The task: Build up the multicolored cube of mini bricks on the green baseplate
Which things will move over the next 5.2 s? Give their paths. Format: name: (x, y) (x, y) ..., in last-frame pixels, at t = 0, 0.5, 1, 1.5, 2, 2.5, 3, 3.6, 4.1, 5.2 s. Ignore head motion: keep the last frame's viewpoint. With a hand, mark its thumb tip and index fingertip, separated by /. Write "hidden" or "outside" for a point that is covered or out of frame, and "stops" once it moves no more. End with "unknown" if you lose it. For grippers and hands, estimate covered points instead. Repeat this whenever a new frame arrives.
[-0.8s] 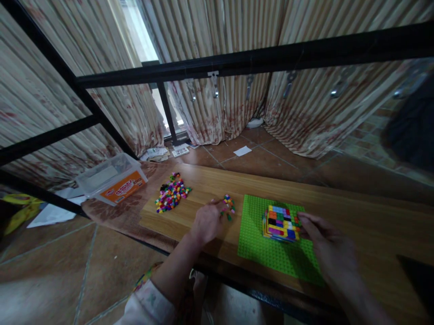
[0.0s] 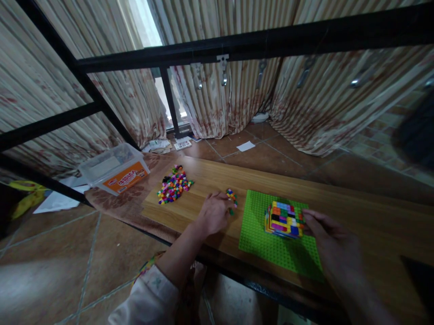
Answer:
dark mini brick: hidden hidden hidden (234, 198) (287, 215) (273, 212) (282, 219) (280, 218) hidden hidden
left hand: (227, 213)/(238, 209) (229, 210)/(235, 210) (234, 205)/(234, 207) (241, 198)/(243, 200) (294, 216)/(286, 216) (276, 211)/(278, 218) (280, 225)/(290, 219) (280, 225)/(287, 220) (281, 228)/(289, 221) (216, 192)/(218, 194)
right hand: (304, 215)/(301, 212) (306, 214)/(302, 211) (304, 213)/(301, 211) (308, 212)/(304, 209) (290, 222)/(288, 214) (290, 218)/(285, 214) (288, 216)/(287, 212) (288, 211)/(291, 200) (287, 212)/(288, 203) (311, 211)/(304, 206)

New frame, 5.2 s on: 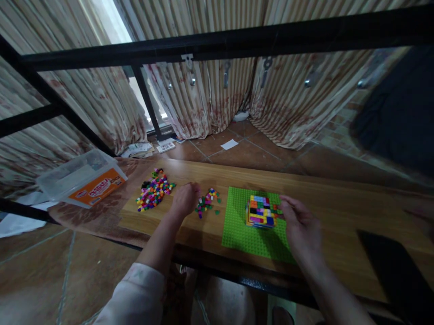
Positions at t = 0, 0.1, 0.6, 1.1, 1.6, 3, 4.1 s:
pale pink mini brick: hidden (203, 188) (252, 209) (258, 209) (257, 209) hidden (259, 210)
left hand: (198, 193)/(201, 195) (206, 190)/(207, 192) (252, 210)/(255, 213) (258, 208)/(263, 209) (256, 209)/(262, 208) (222, 200)/(229, 198) (193, 201)/(197, 202)
right hand: (283, 202)/(279, 198) (285, 201)/(280, 198) (284, 203)/(275, 201) (280, 204)/(272, 202) (274, 205)/(270, 200) (262, 203)/(267, 193) (275, 199)/(273, 195)

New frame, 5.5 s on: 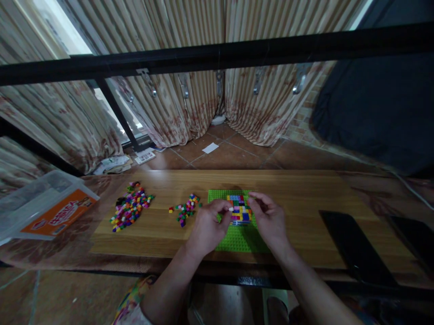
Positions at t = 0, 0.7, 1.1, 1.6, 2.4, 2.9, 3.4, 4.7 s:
white mini brick: (231, 209) (236, 210) (240, 209) (237, 208) hidden hidden (240, 211) (240, 211)
left hand: (230, 212)/(235, 214) (234, 211)/(241, 213) (240, 213)/(244, 214) (237, 213)/(240, 206) (233, 210)/(236, 203) (233, 211)/(236, 203) (192, 200)/(198, 197) (191, 207)/(194, 210)
right hand: (249, 199)/(247, 196) (240, 207)/(240, 198) (247, 204)/(245, 199) (246, 205)/(245, 199) (240, 206)/(245, 193) (239, 206)/(244, 193) (251, 198)/(252, 193) (250, 200)/(249, 198)

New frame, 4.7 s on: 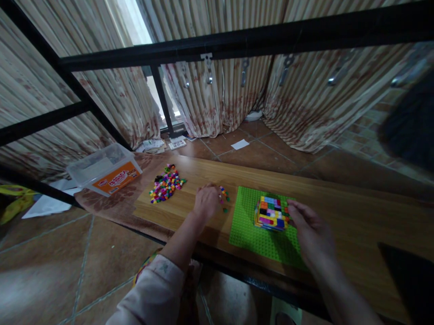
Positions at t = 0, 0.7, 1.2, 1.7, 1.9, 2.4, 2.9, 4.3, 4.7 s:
left hand: (219, 197)/(221, 200) (262, 210)/(266, 209) (270, 213)/(272, 213) (267, 212)/(274, 199) (267, 212)/(275, 198) (266, 213)/(275, 196) (266, 213)/(275, 194) (192, 197)/(198, 192) (197, 201)/(201, 198)
right hand: (288, 205)/(285, 202) (287, 203)/(284, 201) (287, 203)/(283, 201) (273, 208)/(283, 196) (273, 208)/(281, 196) (274, 211)/(281, 194) (273, 210)/(279, 195) (297, 204)/(290, 202) (293, 204)/(287, 201)

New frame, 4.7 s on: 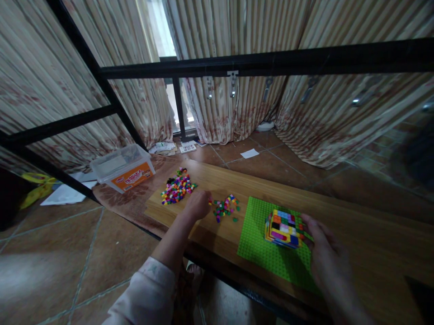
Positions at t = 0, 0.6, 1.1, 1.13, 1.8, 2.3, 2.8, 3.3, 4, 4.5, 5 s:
yellow mini brick: (210, 203) (235, 202) (279, 231) (279, 231) (267, 216) (275, 222) (275, 220) (275, 220) (273, 221) hidden hidden
left hand: (207, 207)/(211, 204) (242, 210)/(239, 206) (279, 235)/(279, 228) (279, 235)/(279, 228) (269, 223)/(267, 218) (273, 221)/(277, 221) (271, 222)/(276, 224) (271, 223)/(276, 224) (271, 223)/(277, 222) (273, 221)/(278, 221) (268, 220)/(276, 220)
right hand: (309, 221)/(301, 217) (310, 220)/(307, 213) (281, 233)/(269, 222) (281, 233)/(270, 223) (288, 226)/(280, 220) (284, 225)/(276, 218) (288, 224)/(281, 217) (288, 226)/(278, 219) (282, 226)/(277, 223) (310, 221)/(303, 218) (301, 226)/(293, 220)

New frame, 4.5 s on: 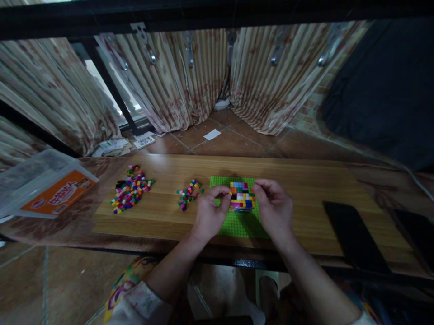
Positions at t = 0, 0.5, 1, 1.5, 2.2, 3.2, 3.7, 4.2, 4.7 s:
left hand: (230, 196)/(233, 194) (226, 196)/(232, 194) (189, 206)/(195, 207) (182, 208)/(187, 204) (185, 199)/(192, 197) (224, 212)/(228, 199) (223, 212)/(229, 198) (226, 213)/(235, 196) (229, 213)/(236, 197)
right hand: (257, 186)/(253, 184) (250, 193)/(245, 189) (208, 222)/(202, 220) (199, 210)/(198, 207) (202, 212)/(198, 213) (235, 196)/(235, 194) (235, 197)/(230, 192) (239, 196)/(234, 187) (241, 190)/(246, 183)

